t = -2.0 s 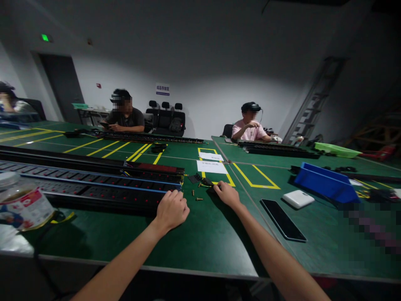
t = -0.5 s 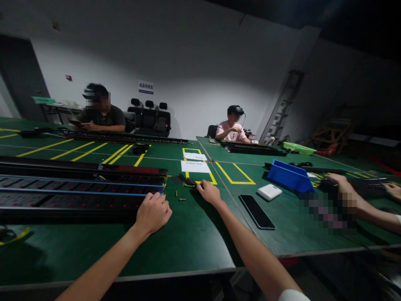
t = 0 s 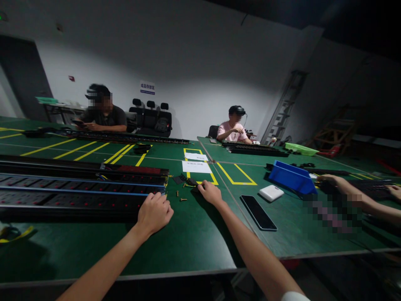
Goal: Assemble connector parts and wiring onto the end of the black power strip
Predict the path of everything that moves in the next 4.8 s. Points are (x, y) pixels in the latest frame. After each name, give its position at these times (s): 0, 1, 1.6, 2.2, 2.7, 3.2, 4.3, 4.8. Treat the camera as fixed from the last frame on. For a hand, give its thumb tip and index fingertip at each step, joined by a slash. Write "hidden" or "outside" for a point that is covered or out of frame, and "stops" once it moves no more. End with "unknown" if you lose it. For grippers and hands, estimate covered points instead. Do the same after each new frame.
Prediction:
right hand: (200, 185)/(202, 188) (250, 207)/(261, 200) (250, 208)/(260, 203) (250, 208)/(261, 204) (250, 208)/(261, 201) (250, 207)/(261, 202) (189, 191)/(189, 195) (184, 199)/(183, 197)

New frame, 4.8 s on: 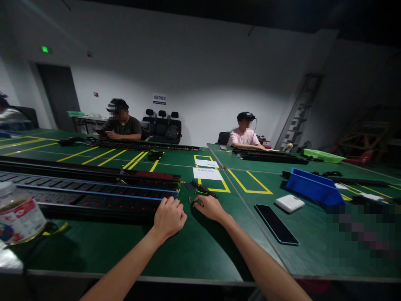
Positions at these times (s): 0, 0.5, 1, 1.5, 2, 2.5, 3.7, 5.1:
right hand: (196, 204)/(195, 202) (195, 203)/(196, 203) (195, 203)/(196, 203) (194, 200)/(197, 203) (194, 200)/(196, 203) (200, 201)/(196, 200) (205, 201)/(200, 198) (204, 202)/(199, 201)

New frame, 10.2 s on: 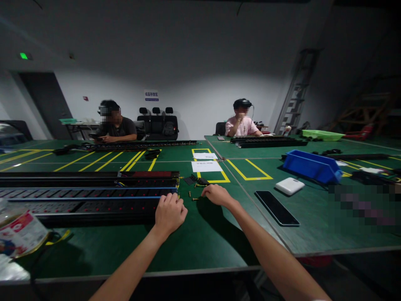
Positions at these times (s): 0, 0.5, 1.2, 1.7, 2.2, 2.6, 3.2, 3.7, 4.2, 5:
right hand: (208, 193)/(203, 198) (210, 192)/(205, 196) (211, 189)/(210, 194) (206, 194)/(197, 191) (209, 194)/(205, 197) (210, 193)/(203, 192) (208, 196)/(205, 201) (200, 197)/(194, 195) (189, 212)/(191, 213) (188, 212)/(191, 214)

